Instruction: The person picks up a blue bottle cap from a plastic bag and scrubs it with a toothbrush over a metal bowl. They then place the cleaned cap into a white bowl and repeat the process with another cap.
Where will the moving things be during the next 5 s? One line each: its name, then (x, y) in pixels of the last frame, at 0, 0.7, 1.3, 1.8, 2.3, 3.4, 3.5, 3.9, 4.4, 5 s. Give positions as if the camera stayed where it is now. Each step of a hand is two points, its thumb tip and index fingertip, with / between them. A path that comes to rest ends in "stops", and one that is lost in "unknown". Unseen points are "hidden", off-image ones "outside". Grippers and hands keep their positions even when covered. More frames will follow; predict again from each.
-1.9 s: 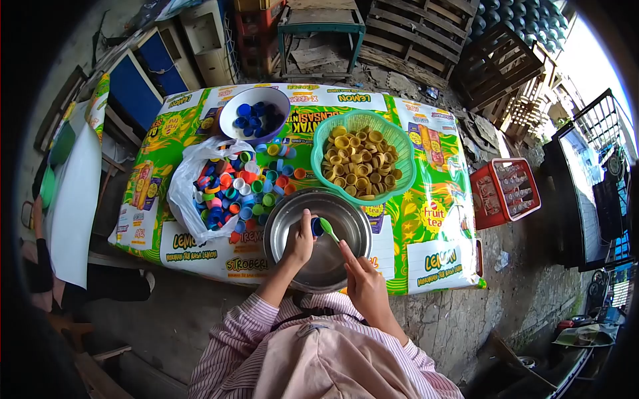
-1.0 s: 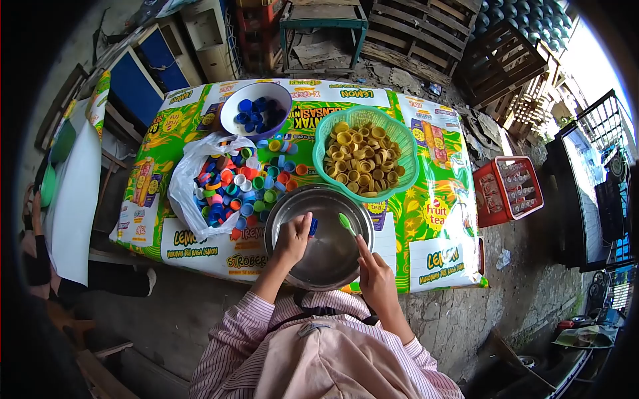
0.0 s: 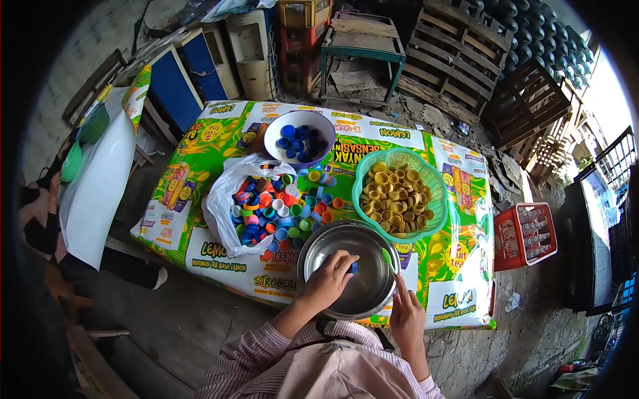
green and white toothbrush: (393, 271) (386, 283) (376, 279) (382, 278) (393, 284) (374, 280) (379, 278) (367, 284) (381, 278) (378, 277)
blue bottle cap: hidden hidden (250, 231) (279, 236) (349, 266) (356, 269) (355, 269) (353, 270) (356, 268) (356, 266)
left hand: (350, 276)/(355, 261) (306, 150)/(291, 138) (256, 237)/(245, 228) (286, 243)/(278, 226) (348, 275)/(354, 237) (356, 277)/(346, 242) (355, 279)/(345, 243) (355, 279)/(343, 243) (355, 278)/(354, 262) (348, 263)/(356, 261)
right hand: (396, 297)/(399, 274) (386, 302)/(390, 281) (381, 300)/(382, 279) (386, 300)/(388, 279) (394, 306)/(398, 285) (375, 304)/(377, 281) (381, 300)/(385, 278) (373, 308)/(374, 285) (382, 303)/(385, 280) (379, 302)/(383, 278)

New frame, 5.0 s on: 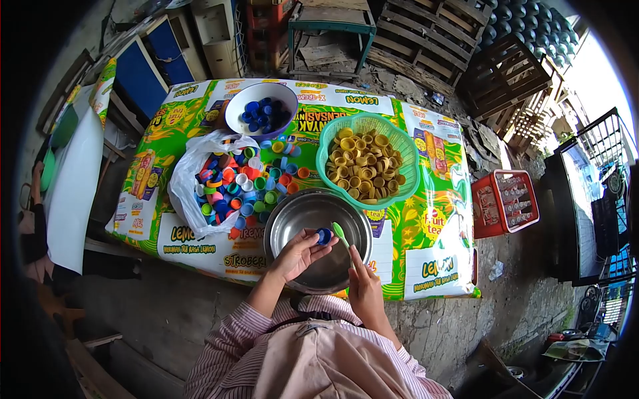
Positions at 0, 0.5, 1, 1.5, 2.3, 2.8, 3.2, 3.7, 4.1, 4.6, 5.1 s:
green and white toothbrush: (347, 246) (338, 250) (336, 253) (339, 254) (333, 251) (340, 245) (337, 250) (342, 248) (341, 249) (338, 250) (336, 252)
left hand: (314, 233)/(323, 230) (308, 232)/(320, 225) (307, 232)/(320, 234) (321, 246)/(312, 218) (309, 235)/(319, 228) (315, 239)/(315, 231) (314, 241)/(315, 225) (312, 240)/(314, 228) (310, 238)/(313, 229) (314, 240)/(319, 234) (311, 237)/(314, 226)

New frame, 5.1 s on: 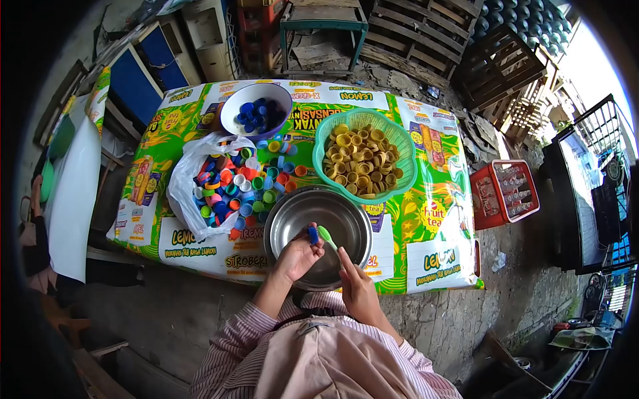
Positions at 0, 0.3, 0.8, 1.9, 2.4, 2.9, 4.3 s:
left hand: (310, 234)/(313, 223) (312, 237)/(312, 227) (314, 240)/(315, 228) (315, 240)/(317, 229) (315, 239)/(315, 232) (314, 240)/(320, 243) (315, 244)/(325, 245)

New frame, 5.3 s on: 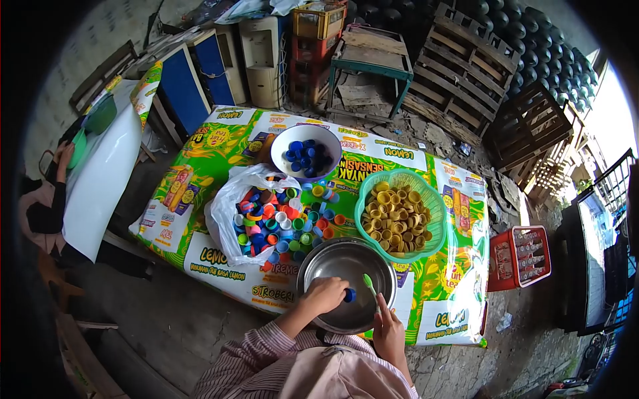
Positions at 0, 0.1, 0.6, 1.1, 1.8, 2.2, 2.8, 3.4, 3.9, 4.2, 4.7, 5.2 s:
blue bottle cap: (349, 295) (350, 277) hidden hidden hidden hidden hidden hidden hidden hidden hidden hidden
blue bottle cap: hidden hidden hidden (257, 240) (319, 264) (347, 278) (344, 280) (356, 280) (352, 280) (354, 283) (350, 278) (352, 283)
left hand: (345, 291)/(344, 289) (344, 274)/(342, 272) (293, 194)/(291, 191) (256, 246)/(258, 232) (320, 268)/(320, 265) (348, 282)/(348, 270) (342, 285)/(351, 261) (351, 275)/(356, 279) (344, 278)/(352, 279) (346, 281)/(351, 282) (341, 276)/(348, 278) (345, 283)/(351, 284)

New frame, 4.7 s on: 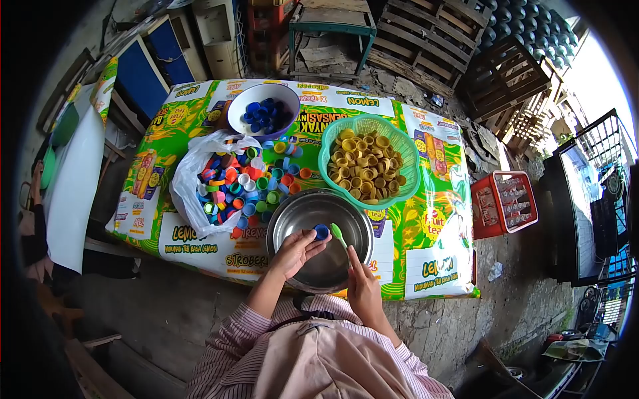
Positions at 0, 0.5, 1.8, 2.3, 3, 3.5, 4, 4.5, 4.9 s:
blue bottle cap: (321, 231) (323, 236) (318, 233) (319, 237) (319, 241) stops
left hand: (311, 231)/(319, 232) (315, 237)/(321, 237) (313, 239)/(318, 230) (316, 240)/(319, 227) (315, 243)/(318, 229) (314, 242)/(316, 230) (315, 243)/(318, 229) (313, 247)/(317, 232) (312, 248)/(316, 233)

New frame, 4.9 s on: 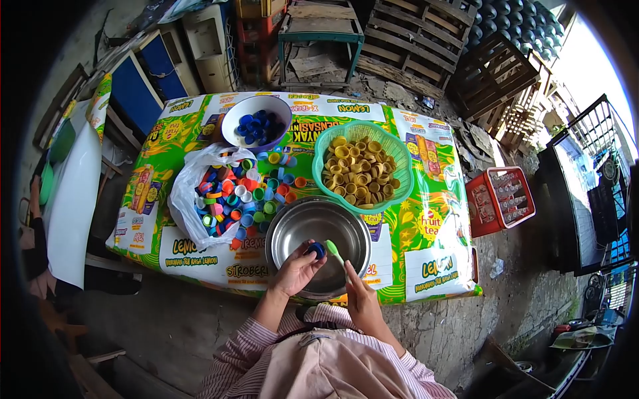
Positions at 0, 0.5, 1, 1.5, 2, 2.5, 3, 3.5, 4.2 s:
right hand: (349, 288)/(349, 263) (348, 288)/(347, 263) (351, 288)/(354, 261) (346, 286)/(347, 261) (348, 279)/(349, 250) (345, 281)/(346, 253) (346, 287)/(343, 261) (340, 287)/(339, 261) (348, 284)/(350, 259)

